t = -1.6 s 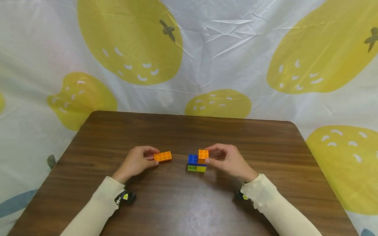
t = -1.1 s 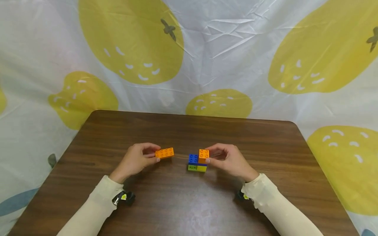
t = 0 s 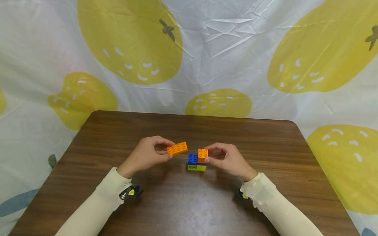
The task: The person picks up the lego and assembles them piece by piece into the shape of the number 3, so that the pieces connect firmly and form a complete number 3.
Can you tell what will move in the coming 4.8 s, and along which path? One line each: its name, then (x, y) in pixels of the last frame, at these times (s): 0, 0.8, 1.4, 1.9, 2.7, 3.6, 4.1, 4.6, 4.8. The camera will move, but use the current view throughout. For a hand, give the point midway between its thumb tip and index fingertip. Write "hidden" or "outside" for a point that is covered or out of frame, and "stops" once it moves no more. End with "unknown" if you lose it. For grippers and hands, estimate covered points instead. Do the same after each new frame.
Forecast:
long flat orange lego brick: (177, 148) (187, 149) (193, 150) (198, 151) stops
left hand: (176, 149) (185, 149) (191, 150) (195, 151) stops

